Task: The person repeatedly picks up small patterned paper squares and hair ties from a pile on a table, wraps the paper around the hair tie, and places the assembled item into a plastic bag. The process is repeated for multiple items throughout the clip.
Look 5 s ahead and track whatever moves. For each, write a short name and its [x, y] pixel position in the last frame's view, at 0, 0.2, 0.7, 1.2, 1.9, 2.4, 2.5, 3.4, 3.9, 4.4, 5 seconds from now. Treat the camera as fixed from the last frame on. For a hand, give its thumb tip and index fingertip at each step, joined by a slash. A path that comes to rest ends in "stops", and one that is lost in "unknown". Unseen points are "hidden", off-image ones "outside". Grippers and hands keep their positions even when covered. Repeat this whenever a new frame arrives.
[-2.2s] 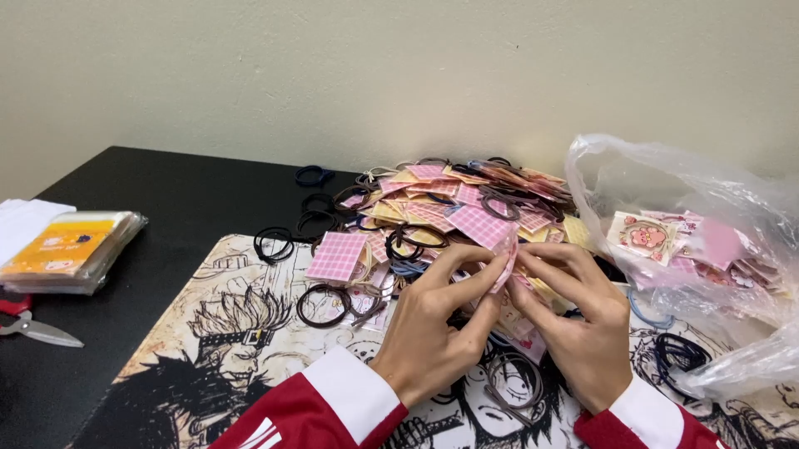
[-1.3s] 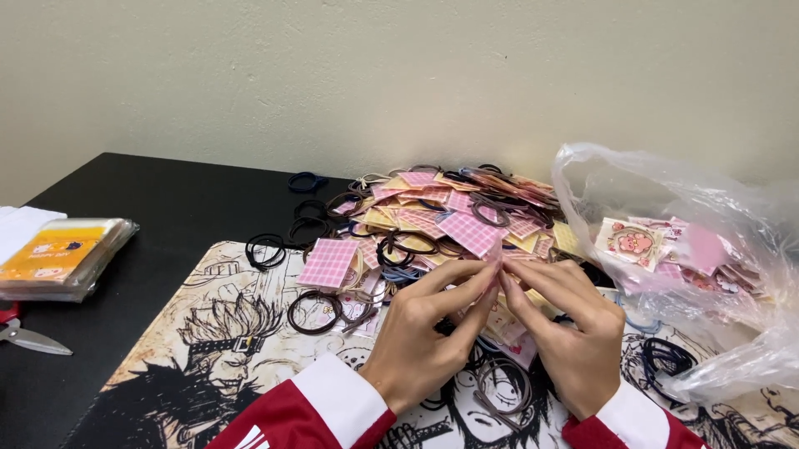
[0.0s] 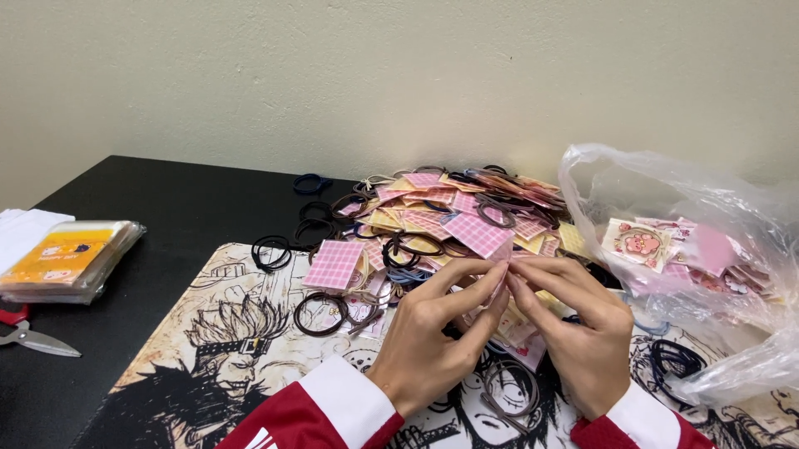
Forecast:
pink checkered paper packet: [502, 266] [501, 264] [497, 267] [501, 264] [499, 272] [485, 287] [486, 289] [485, 289] [485, 292] [493, 299] [462, 301]
left hand: [501, 300]/[515, 265] [500, 297]/[515, 264] [502, 296]/[516, 272] [499, 295]/[514, 269] [498, 295]/[516, 265] [491, 294]/[500, 269] [490, 291]/[495, 263] [481, 285]/[491, 271] [486, 284]/[492, 269] [490, 300]/[496, 279] [482, 287]/[485, 272]
right hand: [513, 285]/[509, 262] [507, 287]/[508, 258] [509, 292]/[507, 260] [510, 286]/[506, 270] [508, 287]/[504, 264] [500, 298]/[497, 259] [498, 295]/[495, 261] [498, 299]/[493, 261] [506, 299]/[496, 263] [520, 280]/[518, 257] [544, 255]/[531, 247]

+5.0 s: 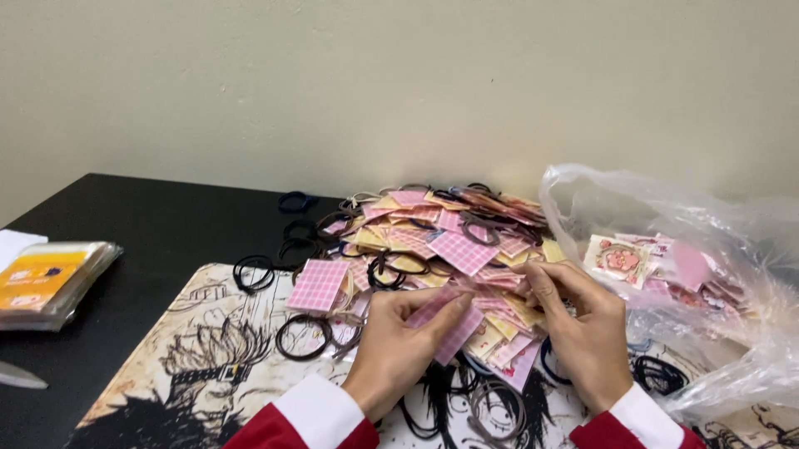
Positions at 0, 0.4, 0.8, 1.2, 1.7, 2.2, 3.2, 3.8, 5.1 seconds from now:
pink checkered paper packet: [448, 323] [428, 306] [430, 307] [431, 308] [439, 320] [440, 328] [446, 326] [448, 328] [454, 301]
gray-brown hair tie: [497, 410] [497, 410] [486, 368] [476, 326] [462, 272] [468, 281] [487, 278] [485, 300] [501, 290]
left hand: [468, 308]/[471, 293] [445, 288]/[446, 274] [441, 287]/[442, 272] [447, 289]/[444, 270] [462, 294]/[464, 293] [459, 309]/[466, 300] [473, 316]/[472, 291] [473, 321]/[472, 294] [459, 302]/[460, 283]
right hand: [529, 275]/[516, 267] [523, 285]/[519, 270] [545, 349]/[543, 351] [493, 437]/[494, 425] [478, 317]/[472, 295] [469, 315]/[472, 295] [472, 307]/[462, 289] [471, 313]/[470, 291] [486, 302]/[472, 286]

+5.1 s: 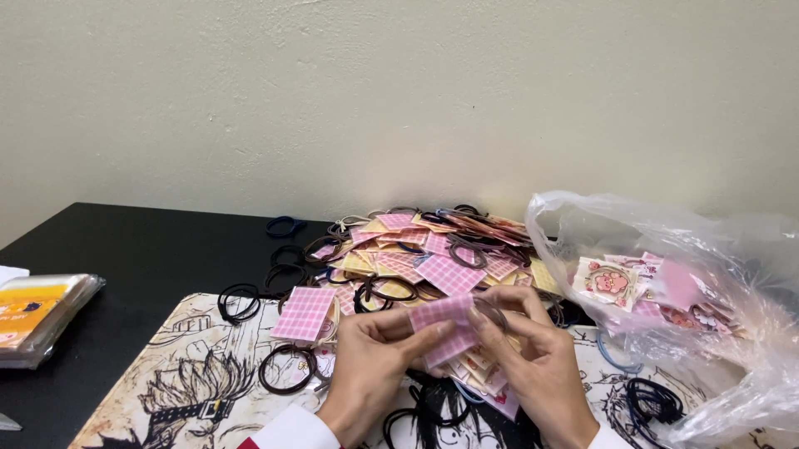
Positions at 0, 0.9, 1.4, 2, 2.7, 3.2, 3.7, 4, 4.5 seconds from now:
pink checkered paper packet: [443, 329] [448, 326] [437, 316] [454, 353] [454, 346] stops
left hand: [448, 330]/[449, 311] [452, 332]/[453, 310] [437, 320]/[442, 296] [462, 330]/[464, 314] [460, 343]/[465, 317] [466, 355]/[464, 328] [468, 351]/[467, 326] stops
right hand: [476, 329]/[461, 312] [454, 346]/[438, 346] [472, 340]/[462, 312] [477, 336]/[467, 311] [498, 308]/[473, 317] [485, 325]/[478, 314] stops

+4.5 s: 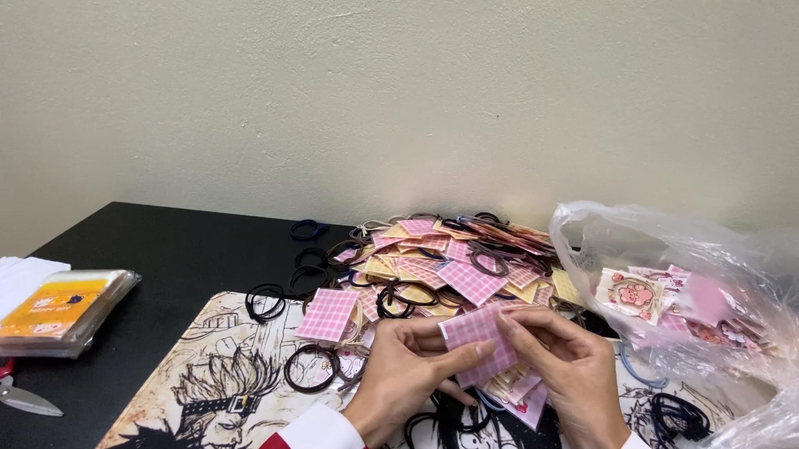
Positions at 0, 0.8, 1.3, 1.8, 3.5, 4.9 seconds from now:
pink checkered paper packet: [478, 345] [478, 341] [543, 313] [657, 281] hidden hidden
translucent plastic bag of packets: [689, 324] [689, 324] [689, 324] [689, 324] outside [737, 295]
yellow checkered paper packet: hidden hidden hidden hidden [643, 271] [590, 266]
left hand: [492, 350]/[493, 329] [463, 313]/[485, 333] [442, 308]/[468, 306] [521, 284]/[510, 260] [748, 141]/[711, 101] [461, 327]/[466, 295]
right hand: [506, 329]/[501, 320] [504, 330]/[498, 317] [562, 293]/[561, 299] [688, 341]/[672, 279] [646, 340]/[586, 342] [586, 284]/[602, 264]

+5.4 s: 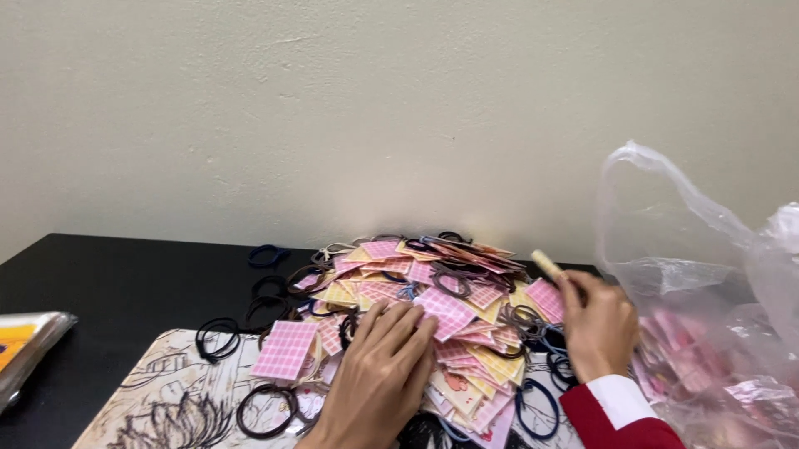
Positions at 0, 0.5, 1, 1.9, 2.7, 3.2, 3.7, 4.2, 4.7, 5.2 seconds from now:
yellow checkered paper packet: [548, 267] [418, 275] [422, 281] [422, 297] [424, 298] [414, 318] [377, 303] [285, 279] [318, 299] [371, 318]
cream hair tie: hidden hidden hidden hidden hidden hidden hidden hidden [336, 334] [393, 310]
left hand: [433, 351]/[437, 319] [413, 281]/[427, 283] [423, 302]/[417, 276] [426, 311]/[413, 271] [436, 312]/[443, 294] [417, 322]/[443, 319] [387, 305]/[388, 270] [315, 262]/[314, 262] [345, 270]/[340, 264] [405, 302]/[401, 277]
right hand: [562, 284]/[568, 270] [454, 320]/[448, 290] [455, 304]/[459, 270] [436, 315]/[457, 268] [433, 330]/[435, 292] [428, 327]/[427, 308] [432, 313]/[426, 293] [310, 394]/[291, 369] [355, 355]/[347, 344] [402, 295]/[399, 274]

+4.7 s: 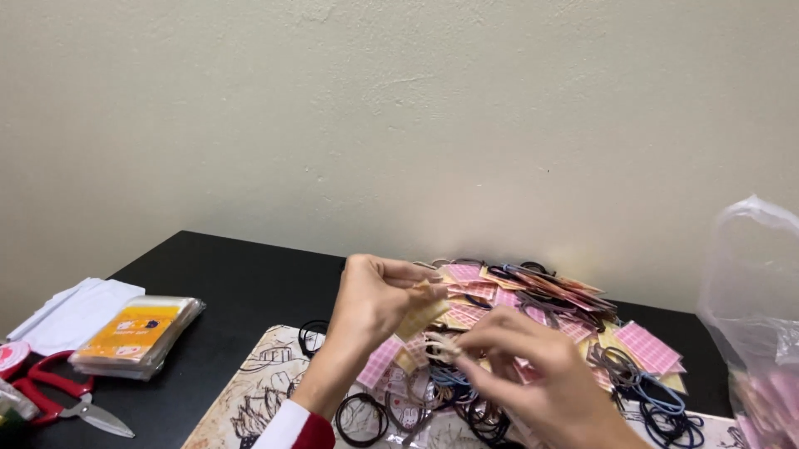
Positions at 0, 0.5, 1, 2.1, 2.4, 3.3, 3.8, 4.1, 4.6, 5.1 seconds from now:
yellow checkered paper packet: [422, 313] [472, 337] [491, 331] [508, 321] [516, 331] [514, 322] [540, 330] [541, 332] [523, 325] [520, 311]
cream hair tie: [441, 348] [496, 332] [522, 327] [542, 306] [558, 326] hidden hidden hidden hidden hidden
left hand: [448, 289]/[442, 282] [508, 326]/[501, 302] [529, 326]/[521, 307] [524, 315]/[522, 301] [530, 337]/[529, 315] [527, 318]/[520, 286] [548, 351]/[550, 330] [543, 348]/[545, 330] [539, 309]/[541, 304] [529, 302]/[528, 290]
right hand: [459, 370]/[451, 359] [506, 319]/[503, 298] [513, 326]/[503, 306] [520, 305]/[496, 311] [518, 332]/[491, 323] [551, 313]/[534, 297] [541, 330]/[521, 329] [533, 339]/[510, 339] [549, 307]/[542, 278] [586, 269]/[559, 292]

